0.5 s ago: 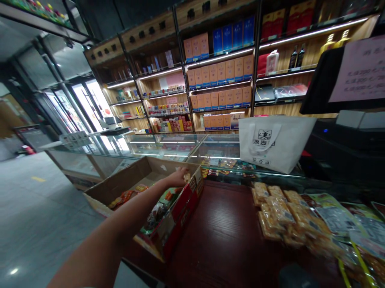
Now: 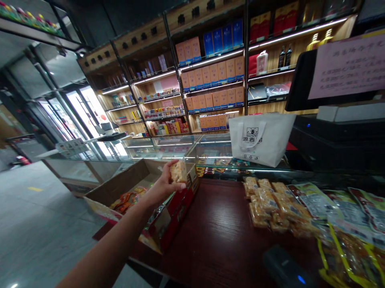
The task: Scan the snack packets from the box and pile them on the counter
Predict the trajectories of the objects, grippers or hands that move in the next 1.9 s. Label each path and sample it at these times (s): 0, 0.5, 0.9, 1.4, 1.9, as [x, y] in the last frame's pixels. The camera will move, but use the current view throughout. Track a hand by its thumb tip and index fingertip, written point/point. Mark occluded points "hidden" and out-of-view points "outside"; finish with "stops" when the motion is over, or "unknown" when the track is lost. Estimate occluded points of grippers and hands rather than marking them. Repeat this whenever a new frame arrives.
black handheld barcode scanner: hidden hidden [307, 262] [335, 265] [365, 283]
clear-wrapped golden pastry: [179, 172] [222, 221] [261, 266] outside [266, 241]
left hand: [185, 184]/[179, 162] [231, 231]/[224, 208] [259, 284]/outside [262, 282]/[261, 263] [258, 239]/[251, 226]

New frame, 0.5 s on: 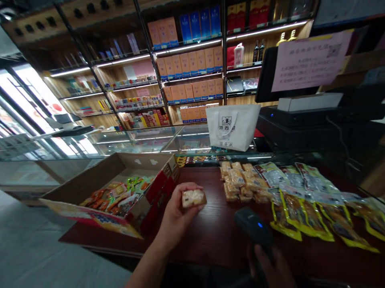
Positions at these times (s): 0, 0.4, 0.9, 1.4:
black handheld barcode scanner: hidden [258, 218] [275, 216] [289, 222]
clear-wrapped golden pastry: [194, 198] [224, 227] [245, 240] [230, 209]
left hand: [202, 205]/[195, 188] [223, 240]/[230, 242] [225, 239]/[226, 227] [223, 208]/[220, 200]

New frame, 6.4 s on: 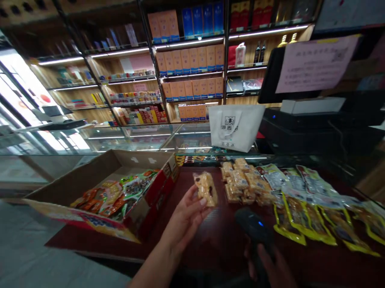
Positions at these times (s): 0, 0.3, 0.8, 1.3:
black handheld barcode scanner: hidden [272, 222] [289, 214] [299, 218]
clear-wrapped pastry with raisins: [206, 189] [227, 202] [257, 221] [268, 235]
left hand: [207, 200]/[203, 183] [240, 216]/[216, 186] [250, 220]/[242, 207] [266, 266]/[260, 251]

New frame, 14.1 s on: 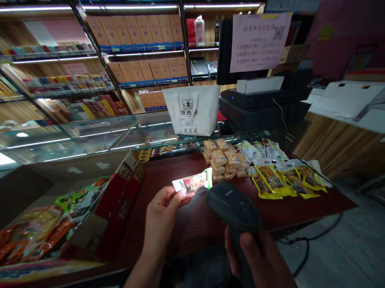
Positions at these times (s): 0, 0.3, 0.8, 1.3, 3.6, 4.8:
black handheld barcode scanner: [233, 207] [250, 205] [260, 202] [287, 197] [222, 203] [232, 198]
green-edged dark snack packet: [193, 183] [207, 182] [222, 181] [236, 185] hidden hidden
green-edged dark snack packet: hidden hidden hidden hidden [134, 202] [210, 231]
left hand: [186, 190]/[187, 192] [200, 188]/[198, 190] [217, 187]/[212, 188] [230, 189]/[223, 190] [120, 216]/[122, 197] [197, 239]/[197, 243]
right hand: [245, 231]/[231, 253] [258, 226]/[242, 238] [269, 221]/[256, 236] [295, 209]/[278, 227] [208, 226]/[212, 227] [221, 231]/[224, 212]

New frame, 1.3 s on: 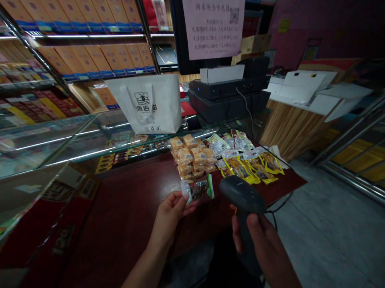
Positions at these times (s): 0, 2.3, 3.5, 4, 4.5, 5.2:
black handheld barcode scanner: [242, 197] [178, 217] [185, 212] [195, 228] [181, 252] [235, 220]
green-edged dark snack packet: [197, 190] hidden hidden [208, 190] stops
green-edged dark snack packet: hidden [56, 244] [174, 245] [153, 215] [157, 207] [190, 200]
left hand: [192, 195]/[186, 197] outside/[4, 257] [137, 277]/[144, 277] [124, 241]/[129, 237] [136, 229]/[140, 225] [180, 206]/[179, 207]
right hand: [247, 211]/[235, 230] [158, 252]/[170, 245] [169, 258]/[180, 228] [183, 264]/[186, 258] outside [234, 244]/[223, 248]

